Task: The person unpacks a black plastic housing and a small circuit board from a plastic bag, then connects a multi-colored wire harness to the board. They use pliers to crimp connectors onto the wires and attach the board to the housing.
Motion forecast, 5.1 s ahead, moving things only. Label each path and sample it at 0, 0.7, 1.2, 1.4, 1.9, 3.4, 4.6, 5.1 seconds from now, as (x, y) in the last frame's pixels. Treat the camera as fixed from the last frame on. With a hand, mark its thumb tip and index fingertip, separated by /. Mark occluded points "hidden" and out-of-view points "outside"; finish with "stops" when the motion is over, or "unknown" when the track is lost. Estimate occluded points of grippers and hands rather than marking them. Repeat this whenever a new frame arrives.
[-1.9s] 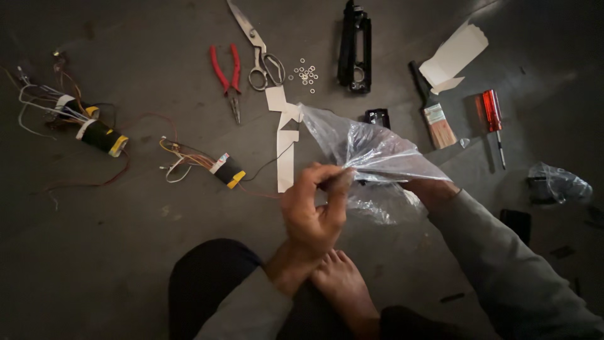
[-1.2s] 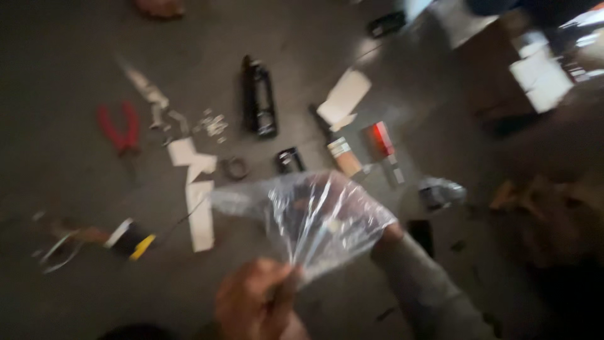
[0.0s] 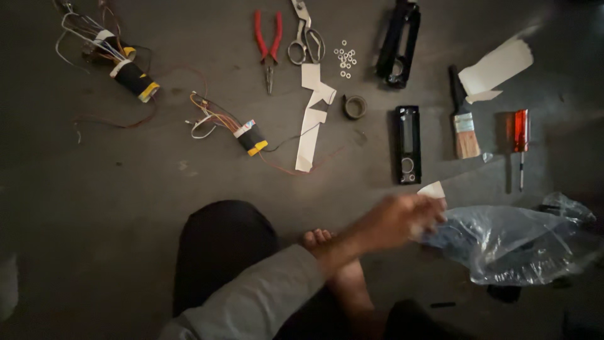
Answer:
clear plastic bag: (505, 244) (493, 218) stops
small black circuit board: hidden (353, 140) (354, 150) (356, 144) (341, 121) (337, 113) (347, 123) (346, 118)
black plastic faceplate housing: (408, 144) (408, 144) (415, 128) (390, 116) (366, 78) (357, 68) (379, 79) (379, 81)
left hand: (440, 210)/(446, 204) (354, 128)/(357, 125) (351, 147)/(347, 142) (350, 143)/(346, 138) (338, 116)/(335, 111) (337, 107)/(331, 102) (333, 129)/(330, 66) (330, 129)/(337, 97)
right hand: (325, 248)/(314, 224) (391, 164)/(436, 143) (377, 165)/(408, 153) (350, 156)/(379, 144) (326, 133)/(364, 96) (340, 131)/(352, 116) (365, 121)/(364, 109) (364, 120)/(365, 108)

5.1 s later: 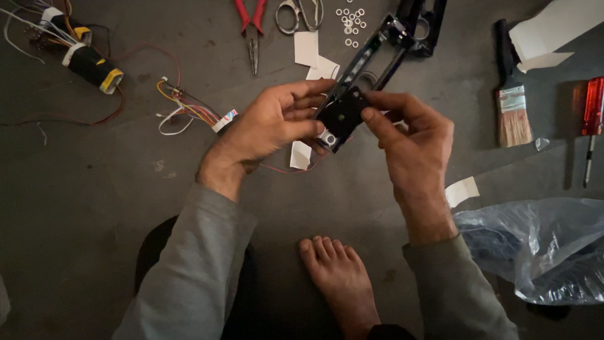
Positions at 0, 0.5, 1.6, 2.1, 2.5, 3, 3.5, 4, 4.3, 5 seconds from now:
small black circuit board: (343, 112) (379, 97) (349, 103) (342, 96) (337, 101) (338, 105) (337, 105) (338, 108) (344, 109) (346, 112)
black plastic faceplate housing: (364, 81) (367, 72) (368, 58) (352, 56) (345, 57) (349, 60) (346, 60) (346, 63) (356, 65) (357, 68)
left hand: (321, 129)/(332, 84) (330, 118)/(336, 69) (335, 110)/(338, 56) (334, 104)/(334, 72) (331, 101)/(334, 75) (333, 104)/(337, 78) (331, 103)/(340, 76) (331, 108)/(340, 75) (338, 107)/(346, 74) (339, 115)/(344, 79)
right hand: (368, 115)/(369, 99) (408, 98)/(405, 85) (354, 127)/(357, 134) (346, 125)/(351, 127) (346, 132)/(342, 122) (343, 132)/(353, 80) (336, 129)/(355, 71) (340, 136)/(359, 77) (344, 134)/(358, 94) (347, 142)/(354, 124)

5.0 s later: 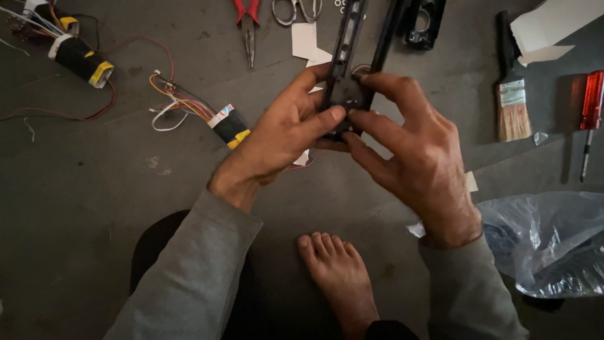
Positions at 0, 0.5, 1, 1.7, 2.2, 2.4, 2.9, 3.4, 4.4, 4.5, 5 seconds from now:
small black circuit board: (347, 105) (343, 114) (341, 119) (342, 112) (340, 111) (340, 111) (336, 110) (336, 111) (349, 113) stops
black plastic faceplate housing: (359, 59) (357, 65) (361, 69) (358, 65) (356, 65) (356, 65) (345, 61) (346, 63) (311, 64) (305, 69) (296, 76)
left hand: (340, 108)/(344, 70) (337, 109)/(343, 77) (338, 114)/(345, 81) (336, 108)/(344, 75) (334, 106)/(340, 76) (334, 108)/(342, 77) (330, 100)/(337, 67) (330, 102)/(335, 68) (339, 114)/(326, 86) (338, 116)/(324, 87) (335, 116)/(320, 91)
right hand: (348, 136)/(356, 118) (344, 143)/(351, 130) (339, 146)/(349, 138) (339, 142)/(344, 130) (339, 140)/(340, 122) (340, 141)/(342, 122) (396, 124)/(399, 121) (367, 132)/(383, 113) (383, 124)/(379, 113) (385, 122)/(379, 112) (391, 115)/(386, 109)

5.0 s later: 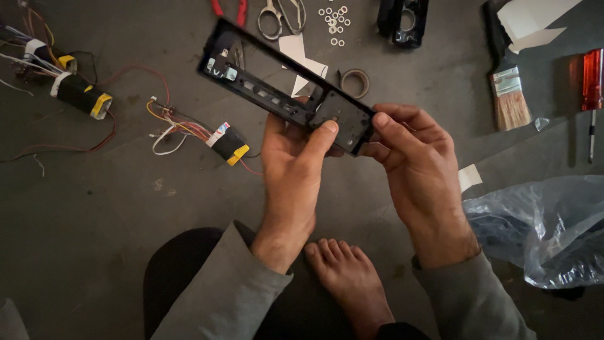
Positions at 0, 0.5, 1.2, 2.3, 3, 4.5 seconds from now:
small black circuit board: (342, 121) (342, 119) (348, 117) (359, 103) (338, 103) (350, 105)
black plastic faceplate housing: (286, 88) (286, 87) (291, 86) (300, 63) (283, 82) (289, 84)
left hand: (329, 124)/(312, 100) (330, 123)/(315, 100) (337, 120)/(316, 96) (338, 117)/(319, 88) (315, 116)/(302, 91) (322, 107)/(324, 93)
right hand: (386, 117)/(380, 110) (386, 114)/(380, 106) (371, 122)/(378, 103) (380, 121)/(383, 116) (340, 143)/(346, 105) (343, 140)/(348, 105)

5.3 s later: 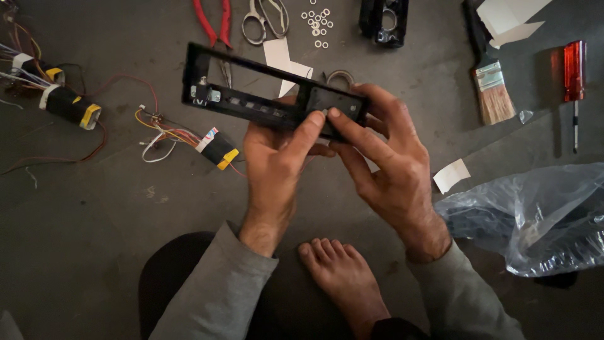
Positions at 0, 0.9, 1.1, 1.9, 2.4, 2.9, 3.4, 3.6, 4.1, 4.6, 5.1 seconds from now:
small black circuit board: (334, 110) (333, 120) (342, 121) (434, 156) (443, 209) (437, 192) (443, 190) (451, 191) (384, 197) (374, 190) (357, 172)
black plastic faceplate housing: hidden hidden hidden (378, 250) (457, 265) (468, 268) (441, 240) (456, 246) (436, 237) stops
left hand: (315, 116)/(311, 101) (319, 119)/(312, 107) (320, 125)/(315, 105) (348, 159)/(338, 158) (375, 178)/(353, 173) (386, 173)/(346, 142) (363, 167)/(347, 146) (369, 164)/(361, 137) (357, 165)/(341, 156) (363, 167)/(351, 166) (168, 96)/(154, 98)
right hand: (330, 146)/(331, 113) (333, 149)/(394, 77) (333, 149)/(387, 74) (454, 165)/(450, 163) (464, 222)/(463, 215) (456, 203)/(453, 197) (461, 200)/(462, 196) (466, 202)/(469, 200) (399, 202)/(396, 201) (389, 191)/(388, 189) (368, 172)/(372, 172)

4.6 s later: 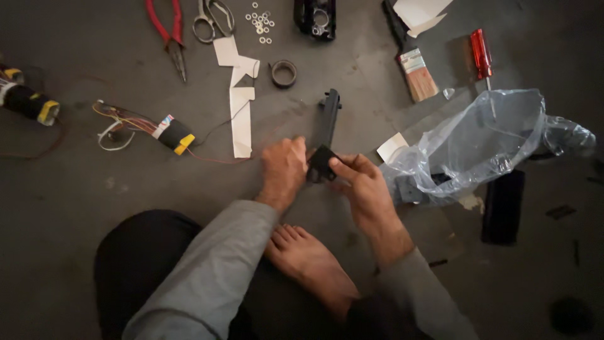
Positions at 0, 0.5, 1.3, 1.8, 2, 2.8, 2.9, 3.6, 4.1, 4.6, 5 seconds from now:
small black circuit board: (324, 162) (306, 147) (298, 138) (318, 124) (309, 110) (324, 107) (331, 107) (357, 127) (320, 138) (282, 153) (282, 151)
black plastic faceplate housing: (327, 130) (327, 130) (327, 130) (329, 128) (323, 109) stops
multi-colored wire harness with taped bundle: (160, 128) (160, 128) (119, 111) (157, 106) (180, 109) (229, 118) (234, 120) (253, 119) (254, 132) (262, 140) (264, 166)
left hand: (313, 145)/(302, 145) (125, 89)/(114, 96) (86, 79)/(37, 66) (168, 112)/(127, 87) (194, 113)/(154, 80) (231, 106)/(210, 67) (236, 106)/(218, 66) (246, 111)/(209, 61) (248, 124)/(211, 64) (273, 134)/(238, 74) (278, 135)/(242, 85)
right hand: (336, 161)/(337, 161) (314, 144)/(319, 146) (308, 135)/(309, 135) (322, 122)/(328, 123) (316, 111)/(322, 113) (332, 110)/(334, 109) (337, 111)/(340, 112) (365, 133)/(370, 134) (337, 141)/(336, 133) (297, 149)/(294, 147) (299, 146)/(296, 149)

